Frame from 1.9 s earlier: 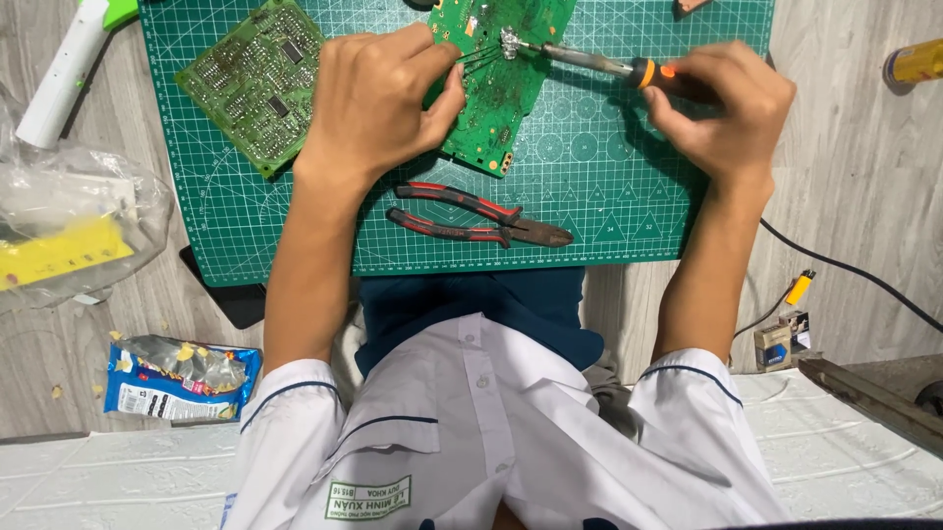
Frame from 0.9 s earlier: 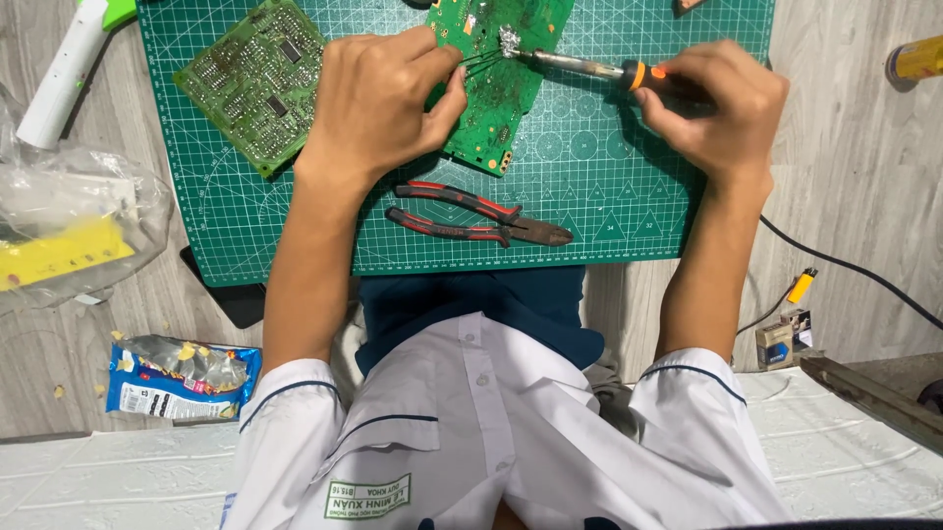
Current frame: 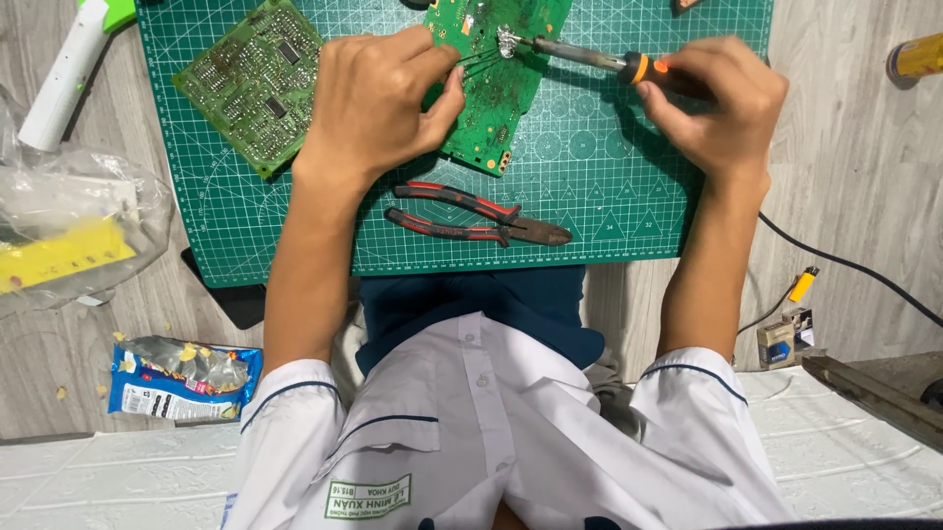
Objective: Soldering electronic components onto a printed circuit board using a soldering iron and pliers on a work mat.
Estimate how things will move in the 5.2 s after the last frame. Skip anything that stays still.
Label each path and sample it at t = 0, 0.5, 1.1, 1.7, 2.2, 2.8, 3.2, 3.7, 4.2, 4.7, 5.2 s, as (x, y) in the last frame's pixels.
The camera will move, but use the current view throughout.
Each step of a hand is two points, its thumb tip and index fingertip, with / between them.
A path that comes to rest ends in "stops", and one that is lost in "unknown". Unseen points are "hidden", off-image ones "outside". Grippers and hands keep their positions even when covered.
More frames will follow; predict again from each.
left hand: (450, 63)/(444, 68) (452, 65)/(447, 67) (452, 60)/(443, 65) (449, 57)/(443, 63) (449, 59)/(443, 61) (448, 55)/(442, 61) (448, 56)/(442, 62) (443, 53)/(437, 52) (442, 51)/(439, 48) stops

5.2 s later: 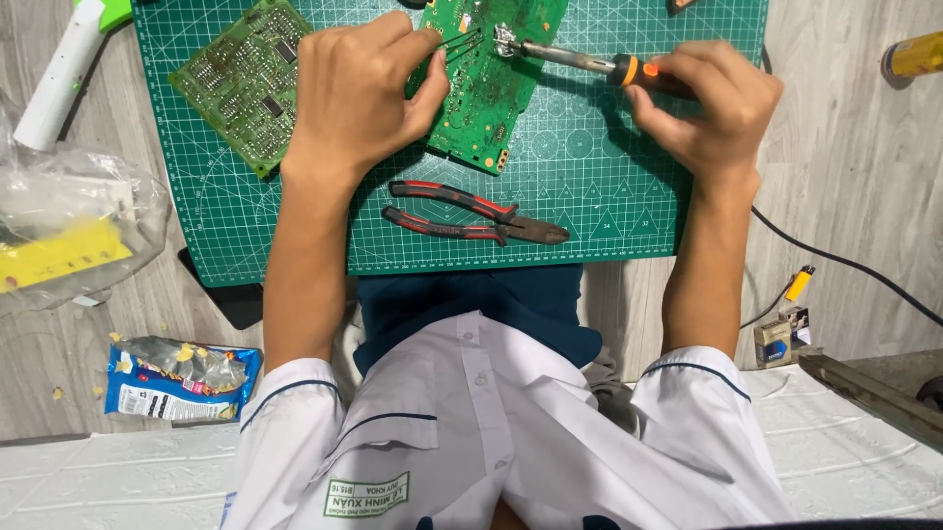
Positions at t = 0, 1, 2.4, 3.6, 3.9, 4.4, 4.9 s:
right hand: (630, 77)/(656, 62) (630, 69)/(655, 55) (649, 78)/(670, 58) (650, 79)/(671, 58) (643, 77)/(663, 59) (645, 84)/(664, 65) (641, 93)/(663, 70)

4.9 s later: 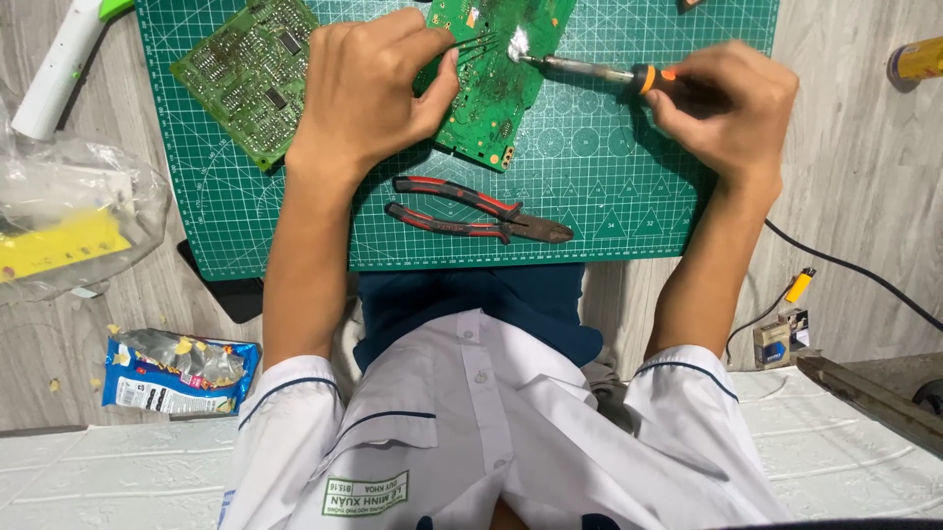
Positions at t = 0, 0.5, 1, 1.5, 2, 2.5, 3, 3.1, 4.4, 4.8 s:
soldering iron with black and orange handle: (639, 78) (633, 66) (640, 60) (631, 60) (629, 60) (630, 70) (629, 64) (625, 66) (629, 65) (633, 62)
left hand: (448, 46)/(443, 43) (447, 45)/(445, 37) (447, 53)/(441, 56) (450, 56)/(444, 57) (453, 63)/(447, 63) (456, 62)/(451, 59) (451, 51)/(445, 51) (449, 50)/(443, 52) (455, 49)/(446, 50) (449, 42)/(443, 41)
right hand: (648, 91)/(671, 68) (646, 79)/(669, 58) (655, 70)/(675, 55) (646, 73)/(671, 55) (643, 74)/(667, 56) (646, 81)/(666, 62) (644, 77)/(667, 56) (641, 79)/(662, 59) (643, 79)/(664, 59) (648, 76)/(668, 56)

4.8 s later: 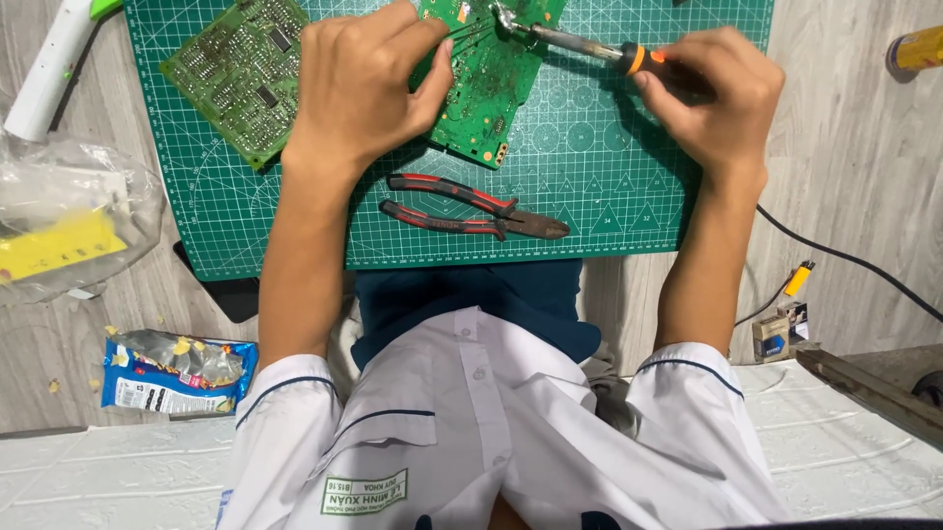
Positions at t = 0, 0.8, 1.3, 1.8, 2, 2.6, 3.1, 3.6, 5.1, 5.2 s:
soldering iron with black and orange handle: (628, 56) (626, 57) (647, 63) (633, 50) (630, 55) (625, 60) (634, 59) (644, 76) (623, 48) (626, 45)
right hand: (643, 71)/(663, 50) (638, 70)/(660, 52) (660, 70)/(680, 57) (646, 60)/(665, 48) (645, 65)/(662, 53) (641, 72)/(659, 55) (647, 67)/(666, 53) (654, 84)/(675, 65) (634, 60)/(658, 42) (639, 57)/(664, 38)

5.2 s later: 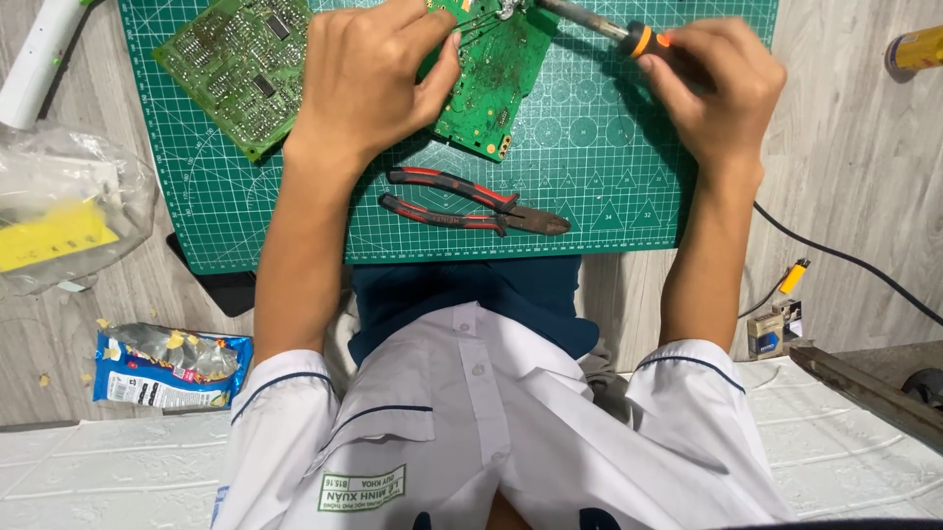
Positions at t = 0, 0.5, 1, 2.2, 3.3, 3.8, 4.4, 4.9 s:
soldering iron with black and orange handle: (631, 38) (636, 38) (623, 41) (642, 54) stops
left hand: (446, 30)/(437, 35) (448, 20)/(443, 14) (451, 23)/(448, 19) (457, 22)/(453, 7) (459, 36)/(454, 28) (462, 32)/(461, 21) (449, 26)/(454, 13) (445, 22)/(442, 18)

